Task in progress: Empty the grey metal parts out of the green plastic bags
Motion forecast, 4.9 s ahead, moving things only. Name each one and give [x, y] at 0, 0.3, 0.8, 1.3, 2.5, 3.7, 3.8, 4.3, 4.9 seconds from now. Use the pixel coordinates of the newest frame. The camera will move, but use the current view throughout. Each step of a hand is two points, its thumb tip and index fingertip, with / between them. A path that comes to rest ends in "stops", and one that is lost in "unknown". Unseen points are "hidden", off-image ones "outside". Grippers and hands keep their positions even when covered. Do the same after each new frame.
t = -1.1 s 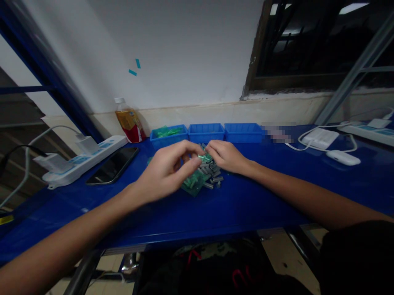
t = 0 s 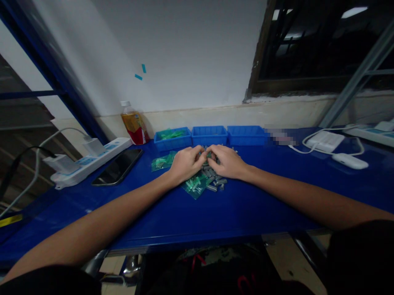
small grey metal part: hidden hidden [206, 152] [205, 155] [206, 154] [206, 150] [207, 150] [206, 150] [246, 128]
left hand: [206, 154]/[203, 158] [204, 155]/[199, 161] [205, 155]/[200, 161] [203, 156]/[199, 165] [206, 156]/[204, 165] [205, 154]/[205, 152] [205, 153]/[206, 151] [205, 152]/[206, 159] [207, 159]/[205, 158]
right hand: [209, 159]/[208, 157] [209, 158]/[209, 161] [208, 158]/[210, 161] [207, 160]/[211, 165] [209, 159]/[212, 163] [217, 154]/[222, 162] [218, 154]/[221, 161] [209, 156]/[208, 155] [244, 129]/[245, 131]

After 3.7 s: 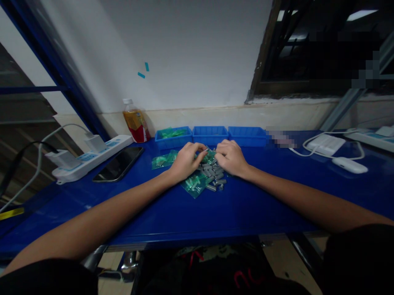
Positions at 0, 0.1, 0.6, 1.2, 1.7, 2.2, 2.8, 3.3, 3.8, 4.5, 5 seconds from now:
small grey metal part: [207, 150] [207, 150] [207, 150] [248, 129] hidden hidden hidden hidden hidden hidden hidden
small grey metal part: hidden hidden hidden hidden hidden [206, 151] [206, 150] [206, 149] [218, 135] hidden hidden
left hand: [206, 153]/[206, 151] [205, 153]/[206, 151] [206, 152]/[206, 159] [207, 159]/[206, 157] [206, 158]/[204, 156] [208, 159]/[205, 155] [206, 155]/[203, 159] [206, 154]/[206, 152] [207, 158]/[206, 158] [205, 157]/[203, 156] [195, 153]/[202, 152]
right hand: [217, 154]/[222, 162] [218, 154]/[221, 160] [210, 156]/[208, 155] [245, 130]/[246, 132] [216, 149]/[214, 151] [208, 152]/[208, 155] [210, 155]/[207, 155] [210, 152]/[209, 153] [221, 139]/[221, 139] [211, 153]/[209, 155] [212, 152]/[210, 154]

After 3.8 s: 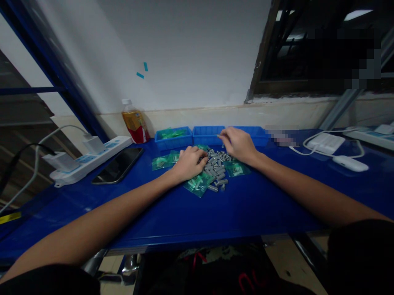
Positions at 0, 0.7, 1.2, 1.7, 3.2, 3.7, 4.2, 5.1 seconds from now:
green plastic bag: [199, 184] [199, 184] [199, 184] [199, 184] [199, 184] [199, 184] [211, 176] hidden
small grey metal part: hidden hidden hidden [209, 148] [209, 149] [206, 148] [242, 130] hidden
left hand: [208, 158]/[207, 158] [206, 158]/[204, 156] [195, 153]/[202, 153] [208, 156]/[206, 154] [209, 156]/[208, 150] [206, 152]/[205, 156] [223, 179]/[221, 167] [210, 169]/[211, 162]
right hand: [222, 139]/[222, 139] [211, 153]/[210, 155] [212, 152]/[210, 155] [212, 147]/[210, 149] [212, 150]/[212, 153] [209, 154]/[208, 153] [241, 132]/[242, 135] [216, 183]/[213, 183]

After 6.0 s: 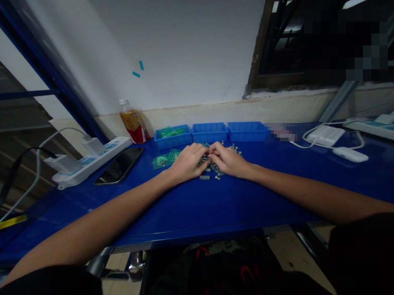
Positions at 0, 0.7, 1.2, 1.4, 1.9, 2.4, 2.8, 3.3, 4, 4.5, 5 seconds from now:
small grey metal part: hidden [207, 150] [208, 150] [207, 150] [208, 150] [207, 151] [208, 149] [208, 149] [239, 127] hidden hidden
left hand: [209, 160]/[208, 157] [207, 154]/[205, 157] [208, 156]/[206, 154] [207, 155]/[206, 155] [208, 157]/[207, 154] [207, 155]/[204, 158] [208, 156]/[208, 152] [206, 153]/[205, 154] [210, 160]/[209, 158] [210, 160]/[209, 158] [206, 152]/[207, 151]
right hand: [210, 157]/[210, 156] [211, 154]/[210, 155] [211, 153]/[212, 156] [211, 157]/[208, 151] [211, 153]/[213, 159] [211, 157]/[209, 154] [211, 153]/[213, 157] [211, 156]/[209, 152] [240, 128]/[241, 131] [222, 188]/[214, 185] [212, 176]/[211, 179]

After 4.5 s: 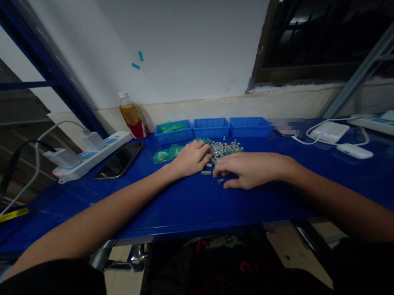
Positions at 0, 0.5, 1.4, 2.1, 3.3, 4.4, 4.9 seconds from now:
small grey metal part: hidden hidden hidden [210, 146] [212, 144] [247, 122] hidden
left hand: [212, 156]/[210, 154] [208, 148]/[209, 147] [221, 167]/[217, 169] [210, 151]/[210, 146] [211, 153]/[210, 148] [209, 152]/[205, 145] [206, 150]/[208, 142]
right hand: [224, 184]/[216, 181] [214, 171]/[213, 175] [218, 148]/[217, 148] [213, 152]/[213, 153] [214, 147]/[215, 153] [246, 123]/[247, 129] [218, 135]/[218, 140]

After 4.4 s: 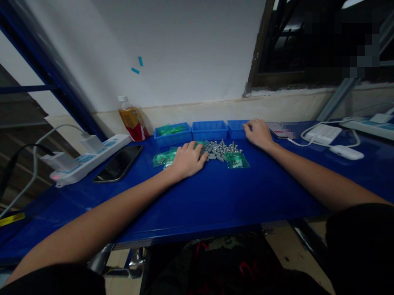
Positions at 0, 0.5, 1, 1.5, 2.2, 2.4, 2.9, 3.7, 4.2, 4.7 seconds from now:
green plastic bag: [201, 145] [208, 148] [210, 145] [208, 143] [207, 145] [207, 148] [210, 142] [216, 136] [214, 139] [210, 141]
left hand: [208, 154]/[204, 147] [205, 152]/[206, 144] [208, 153]/[209, 156] [208, 151]/[207, 153] [202, 140]/[201, 150] [206, 145]/[204, 146] [204, 150]/[207, 144] [207, 145]/[208, 149] [203, 147]/[205, 142] [203, 138]/[202, 148]
right hand: [243, 125]/[244, 131] [216, 138]/[217, 142] [210, 141]/[214, 145] [215, 146]/[210, 146] [219, 149]/[217, 152] [220, 150]/[218, 153] [216, 135]/[215, 145] [220, 136]/[216, 135] [216, 142]/[213, 144] [217, 148]/[206, 140]

